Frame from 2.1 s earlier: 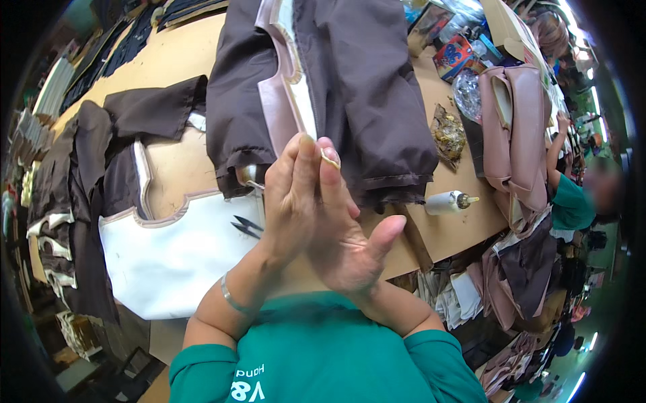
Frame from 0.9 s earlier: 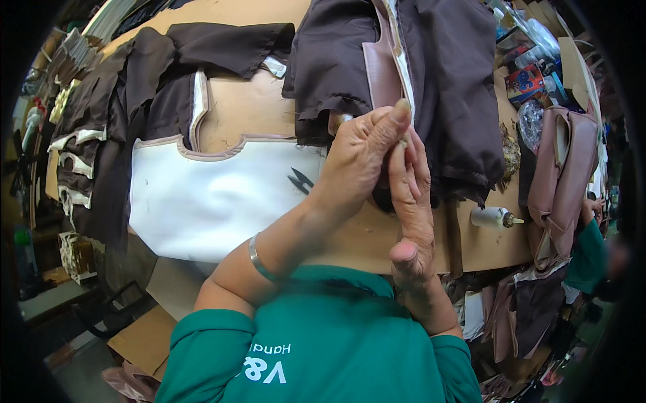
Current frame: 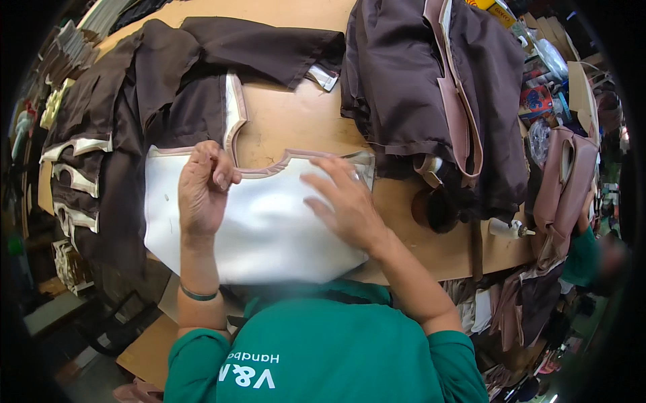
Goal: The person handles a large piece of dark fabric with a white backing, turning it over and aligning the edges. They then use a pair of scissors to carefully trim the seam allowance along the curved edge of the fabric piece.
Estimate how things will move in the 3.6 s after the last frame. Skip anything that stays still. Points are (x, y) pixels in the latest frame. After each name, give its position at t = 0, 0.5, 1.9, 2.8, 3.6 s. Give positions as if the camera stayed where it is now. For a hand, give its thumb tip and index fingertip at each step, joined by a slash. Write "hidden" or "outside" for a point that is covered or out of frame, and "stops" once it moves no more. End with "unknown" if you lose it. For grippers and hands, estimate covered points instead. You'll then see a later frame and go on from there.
white bag shell with pink trim: (257, 222) (258, 225) (283, 230) (276, 215) (487, 243)
left hand: (207, 156)/(221, 169) (252, 170)/(249, 184) (256, 224)/(260, 210) (250, 171)/(247, 158) (439, 316)/(500, 285)
right hand: (309, 210)/(307, 185) (310, 182)/(308, 178) (351, 194)/(336, 180) (404, 260)/(403, 248) (424, 299)/(417, 286)

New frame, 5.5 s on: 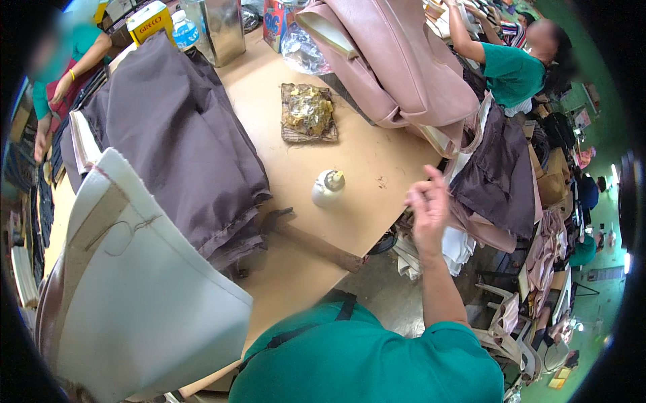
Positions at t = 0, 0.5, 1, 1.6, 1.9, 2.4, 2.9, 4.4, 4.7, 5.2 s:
white bag shell with pink trim: hidden (149, 295) (134, 289) (135, 287) (136, 301) (162, 308) (199, 257) (209, 103) (195, 114) (195, 114)
white glue bottle: (328, 187) (328, 187) (328, 187) (307, 176) (269, 164) (269, 164) (269, 164) (269, 164) (269, 164) hidden
right hand: (412, 192)/(422, 169) (377, 193)/(383, 174) (366, 241)/(340, 229) (306, 189)/(315, 161) (302, 179)/(311, 145) (243, 298)/(222, 268) (299, 205)/(294, 184) (313, 73)/(316, 59) (334, 91)/(330, 66) (227, 324)/(209, 324)

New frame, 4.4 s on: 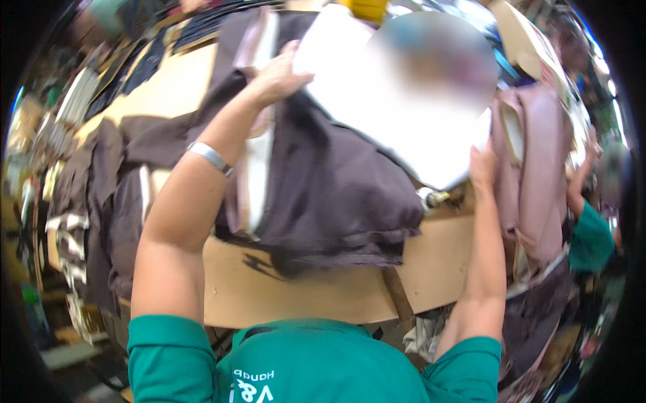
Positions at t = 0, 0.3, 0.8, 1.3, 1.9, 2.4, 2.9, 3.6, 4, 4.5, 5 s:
dark fabric lining with white and pink edge: (159, 139) (159, 139) (159, 139) (159, 139) (159, 139) (164, 126) (76, 223) (123, 261) (134, 277) stops
left hand: (311, 77)/(291, 44) (222, 163)/(215, 165) (215, 262)/(216, 255) (80, 298)/(121, 306) (154, 242)/(161, 234) (152, 120)/(158, 113) (83, 233)/(82, 214) (171, 269)/(169, 253) (170, 246)/(163, 235) (157, 249)/(157, 241) (141, 255)/(138, 257)
right hand: (473, 145)/(481, 136) (495, 183)/(503, 163) (271, 293)/(255, 282) (224, 267)/(219, 248) (220, 267)/(217, 247) (217, 270)/(213, 250) (175, 226)/(200, 199) (187, 296)/(184, 262) (204, 287)/(209, 258) (212, 275)/(223, 247) (205, 269)/(208, 248)

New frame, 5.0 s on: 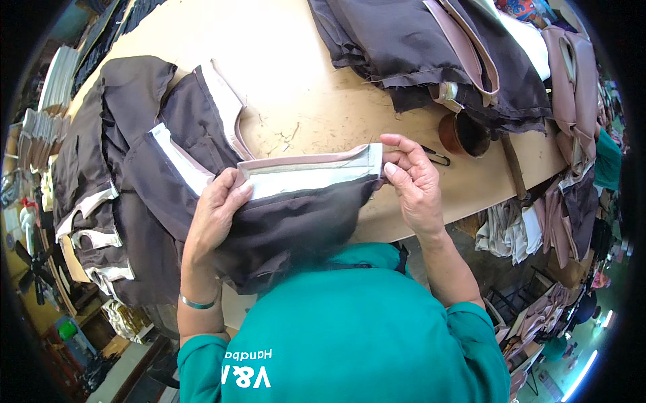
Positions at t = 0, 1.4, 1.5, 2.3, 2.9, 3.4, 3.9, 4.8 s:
white bag shell with pink trim: (525, 38) (525, 38) (525, 38) (492, 27) (432, 47) (231, 172) (290, 194) (378, 183)
dark fabric lining with white and pink edge: (273, 227) (207, 285) (214, 287) (270, 221) (237, 240) (200, 381) (195, 356) (257, 237)
dark fabric lining with pocket: (202, 111) (157, 136) (160, 127) stops
left hand: (249, 187)/(240, 194) (105, 317)/(102, 298) (130, 311)/(129, 292) (211, 226)/(208, 209) (186, 239)/(183, 222) (205, 393)/(196, 388) (159, 385)/(163, 373) (235, 167)/(241, 169)
right hand: (388, 166)/(384, 137) (206, 187)/(189, 178) (240, 162)/(228, 154) (528, 57)/(526, 55) unknown

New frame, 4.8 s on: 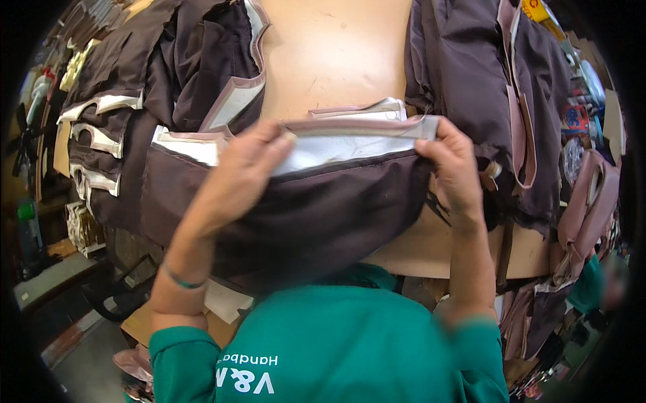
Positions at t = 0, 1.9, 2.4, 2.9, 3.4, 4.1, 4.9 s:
dark fabric lining with white and pink edge: (288, 217) (325, 182) (328, 180) (308, 186) (301, 194) (311, 179) (317, 179)
left hand: (286, 141)/(287, 145) (300, 138)/(301, 122) (300, 137)/(300, 122) (304, 138)/(303, 126) (305, 139)/(304, 125) (368, 134)/(387, 117) (369, 130)/(387, 112)
right hand: (419, 140)/(408, 122) (397, 120)/(404, 128) (396, 116)/(403, 126) (399, 119)/(407, 125) (403, 119)/(410, 126) (392, 119)/(397, 124) (398, 120)/(400, 118)

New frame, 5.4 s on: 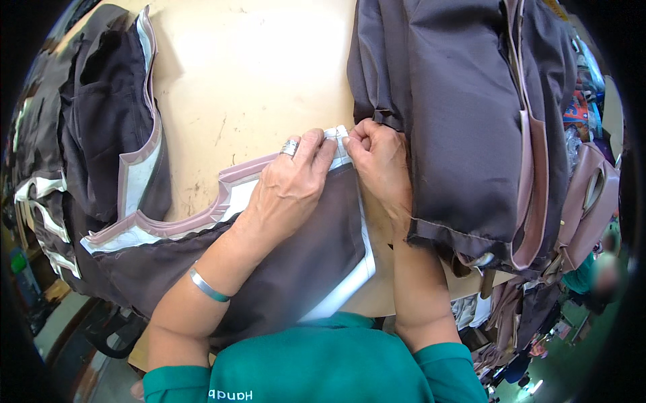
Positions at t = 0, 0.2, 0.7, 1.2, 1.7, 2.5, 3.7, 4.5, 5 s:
dark fabric lining with white and pink edge: (247, 262) (245, 262) (214, 245) (195, 243) (204, 245) (213, 340) (191, 328) stops
black thread snips: (402, 244) (402, 244) (402, 244) (402, 244) (402, 244) (392, 270) (334, 297) (353, 287) (336, 293)
left hand: (312, 168)/(330, 141) (314, 163)/(328, 140) (314, 156)/(326, 140) (321, 143)/(325, 128) (326, 137)/(327, 125) (325, 260)/(332, 254) (295, 267)/(305, 258) (300, 281)/(307, 275) (296, 276)/(304, 263)
right hand: (348, 138)/(354, 140) (347, 137)/(351, 139) (346, 127)/(347, 128) (365, 237)/(365, 215) (450, 280)/(455, 272) (365, 277)/(370, 253) (328, 305)/(347, 272) (338, 288)/(363, 264) (335, 298)/(350, 273)

